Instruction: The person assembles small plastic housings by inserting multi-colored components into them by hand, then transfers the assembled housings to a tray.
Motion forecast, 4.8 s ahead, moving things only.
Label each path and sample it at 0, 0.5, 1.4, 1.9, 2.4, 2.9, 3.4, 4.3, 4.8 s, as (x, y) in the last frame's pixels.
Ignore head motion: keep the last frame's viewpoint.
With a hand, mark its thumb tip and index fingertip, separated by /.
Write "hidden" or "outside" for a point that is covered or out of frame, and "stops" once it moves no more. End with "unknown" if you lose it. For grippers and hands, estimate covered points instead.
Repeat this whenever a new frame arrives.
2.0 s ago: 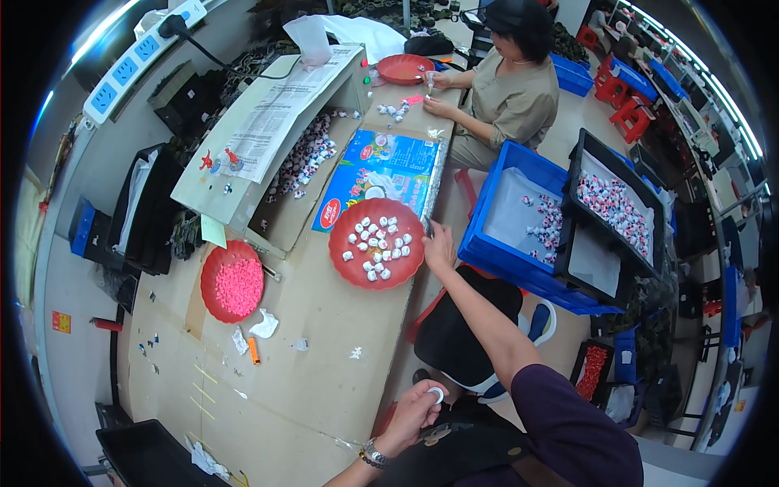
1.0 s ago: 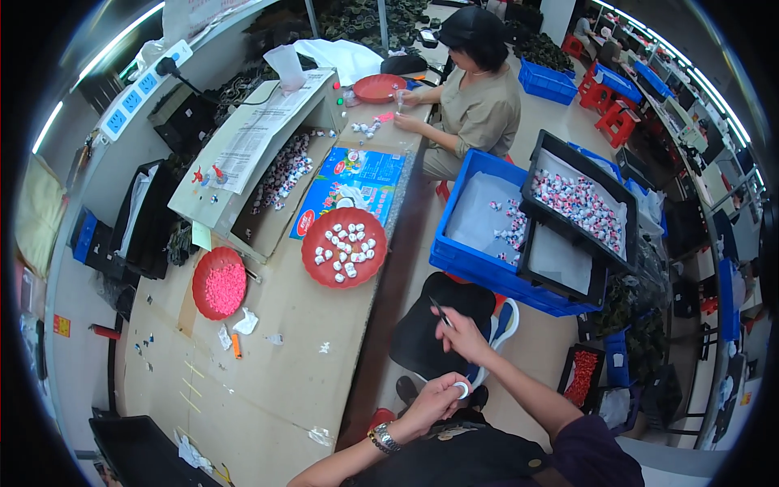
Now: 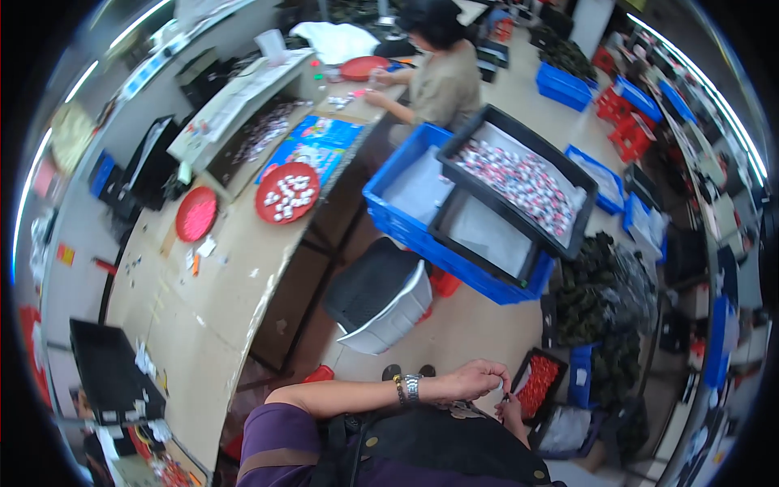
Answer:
small round white cap: (502, 382) (571, 353) (609, 225) (605, 187) (599, 152) (587, 83) hidden hidden hidden
slim white craft knife with dark tip: (508, 397) (546, 398) (608, 252) (570, 189) (576, 166) (578, 124) hidden hidden hidden
left hand: (496, 385)/(503, 393) (572, 351)/(574, 360) (611, 222)/(613, 226) (603, 184)/(605, 187) (599, 150)/(598, 153) (588, 82)/(591, 87) (532, 47)/(530, 48) (430, 45)/(405, 39) outside
right hand: (503, 402)/(504, 391) (545, 399)/(543, 394) (600, 239)/(596, 235) (573, 194)/(567, 192) (577, 167)/(572, 166) (578, 127)/(573, 124) (576, 124)/(573, 124) (517, 67)/(514, 67) (513, 73)/(509, 73)

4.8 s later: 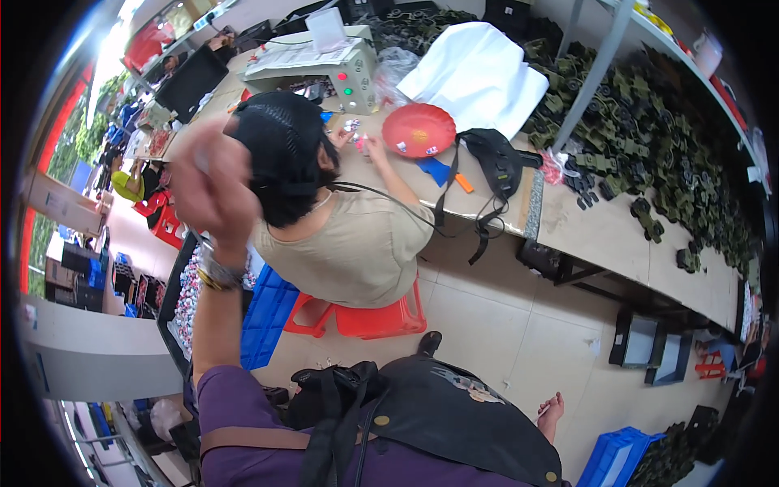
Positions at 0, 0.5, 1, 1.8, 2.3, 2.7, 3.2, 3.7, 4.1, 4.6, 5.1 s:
small round white cap: hidden (635, 349) (664, 423) (722, 400) (743, 377) hidden hidden hidden hidden hidden hidden
slim white craft knife with dark tip: hidden (548, 419) (590, 474) (601, 462) (685, 418) (690, 419) (715, 406) (725, 394) (734, 384) (743, 373) (745, 365)
left hand: (214, 148)/(221, 129) (636, 352)/(632, 356) (665, 425)/(659, 427) (721, 402)/(720, 402) (743, 378)/(741, 380) unknown
right hand: (554, 396)/(559, 390) (549, 422)/(552, 418) (589, 475)/(592, 472) (605, 464)/(603, 462) (686, 418)/(685, 417) (691, 418)/(689, 418) (716, 407)/(715, 406) (726, 394)/(725, 394) (734, 384)/(733, 384) (744, 372)/(743, 372) (748, 359)/(747, 358)

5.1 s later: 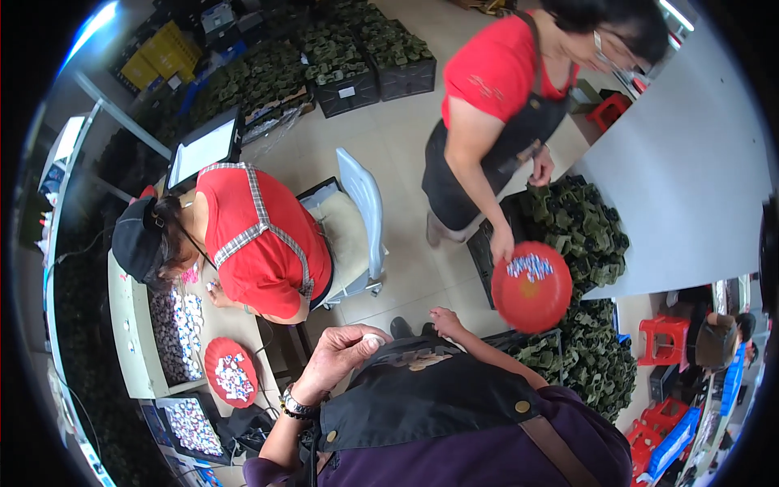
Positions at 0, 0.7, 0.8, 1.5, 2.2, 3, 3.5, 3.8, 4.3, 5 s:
small round white cap: (372, 340) (292, 329) (295, 325) (314, 235) (412, 111) (474, 51) (530, 15) (560, 21) (595, 30) (620, 38)
slim white craft knife with dark tip: (454, 318) (411, 294) (420, 283) (445, 142) (449, 167) (521, 144) (539, 157) (551, 142) (595, 109) (640, 85)
left hand: (380, 341)/(389, 341) (295, 332)/(306, 331) (294, 330)/(305, 328) (318, 236)/(324, 238) (349, 200)/(355, 205) (477, 49)/(478, 56) (533, 15)/(531, 19) (562, 21)/(562, 25) (597, 30)/(596, 33) (622, 39)/(621, 41)
right hand: (432, 314)/(430, 313) (412, 276)/(406, 282) (414, 266)/(408, 270) (444, 127)/(440, 124) (447, 160)/(448, 147) (519, 136)/(519, 135) (540, 151)/(535, 149) (556, 136)/(554, 138) (596, 101)/(599, 108) (640, 77)/(644, 83)

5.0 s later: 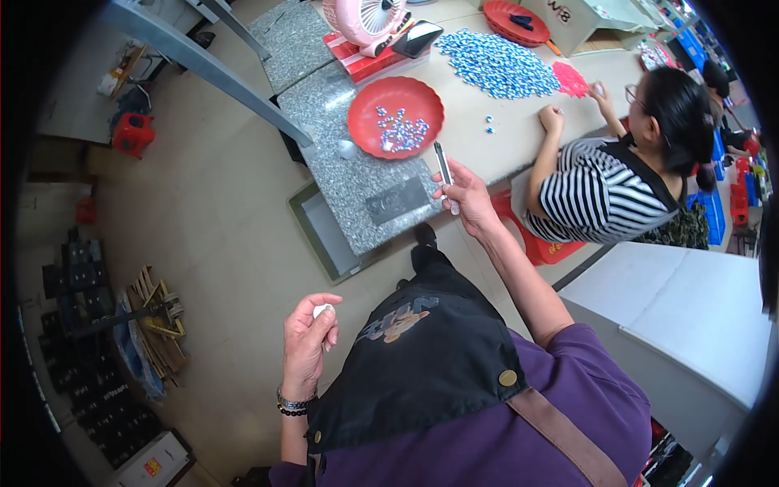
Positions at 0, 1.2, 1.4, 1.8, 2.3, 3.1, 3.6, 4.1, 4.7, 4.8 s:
small round white cap: (324, 312) (295, 234) (297, 220) (321, 201) (353, 210) (342, 231) (325, 232) (350, 213) (406, 197) (413, 196)
slim white craft knife with dark tip: (446, 174) (322, 112) stops
small white glue bottle: (346, 149) (346, 149) (346, 149) (346, 149) (346, 149) (346, 149) (349, 147) (348, 153) (453, 189) (457, 195)
left hand: (331, 307)/(339, 301) (301, 234)/(302, 229) (301, 219)/(304, 215) (330, 206)/(333, 201) (362, 213)/(357, 208) (353, 238)/(346, 222) (338, 239)/(329, 226) (362, 216)/(353, 206) (415, 209)/(408, 191) (421, 207)/(414, 190)
right hand: (445, 190)/(442, 160) (348, 110)/(344, 102) (455, 120)/(464, 106) (488, 131)/(490, 125) (413, 139)/(418, 127) (415, 205)/(394, 181) (361, 152)/(351, 132) (352, 160)/(350, 144) (447, 199)/(451, 182) (454, 204)/(456, 185)

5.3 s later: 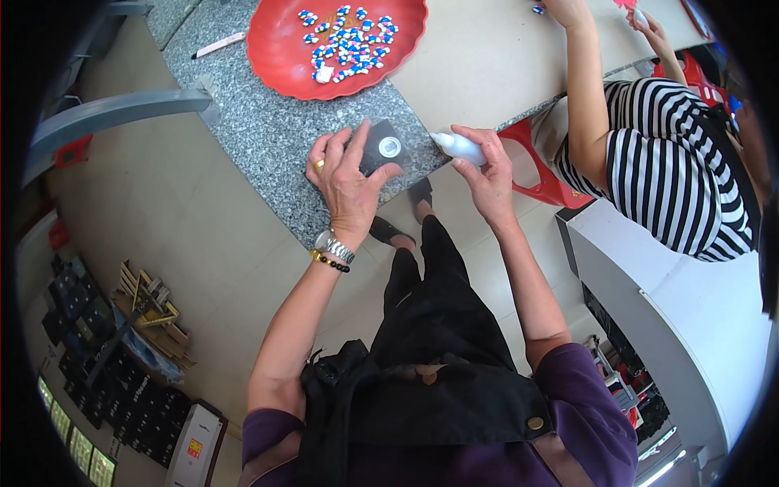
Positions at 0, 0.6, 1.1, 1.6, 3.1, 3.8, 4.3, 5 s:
small round white cap: (389, 147) (389, 147) (390, 147) (364, 152) (395, 144) (397, 145) (392, 146) (386, 149)
small white glue bottle: (460, 147) (462, 147) (448, 145) (434, 145) (456, 129) (468, 124) (378, 139) (281, 119)
left hand: (398, 171)/(369, 128) (388, 182)/(382, 161) (393, 160)/(388, 155) (371, 160)/(361, 160) (394, 149)/(389, 150) (396, 153)/(385, 150) unknown
right hand: (457, 163)/(457, 130) (457, 159)/(462, 134) (452, 156)/(450, 130) (448, 157)/(435, 132) (450, 141)/(451, 115) (462, 137)/(464, 108) (383, 159)/(370, 120) (290, 124)/(282, 107)

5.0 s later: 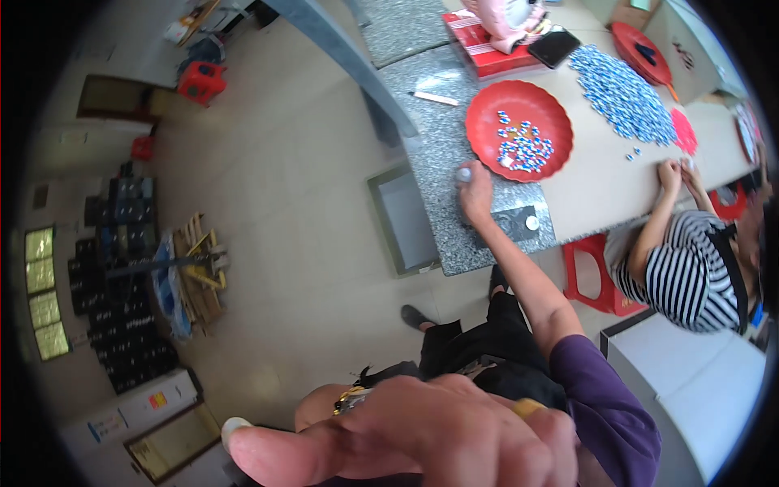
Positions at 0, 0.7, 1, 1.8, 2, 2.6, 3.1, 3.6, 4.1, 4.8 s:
left hand: (215, 460)/outside (200, 385)/(210, 393) (226, 344)/(233, 349) (197, 214)/(203, 216) (183, 178)/(188, 181) (201, 76)/(205, 77) (228, 14)/(231, 17) outside outside outside
right hand: (465, 181)/(466, 167) (447, 313)/(447, 296) (427, 336)/(426, 329) (350, 237)/(354, 232) (324, 214)/(330, 209) (309, 140)/(313, 140) (303, 76)/(308, 75) (326, 32)/(330, 32) outside outside

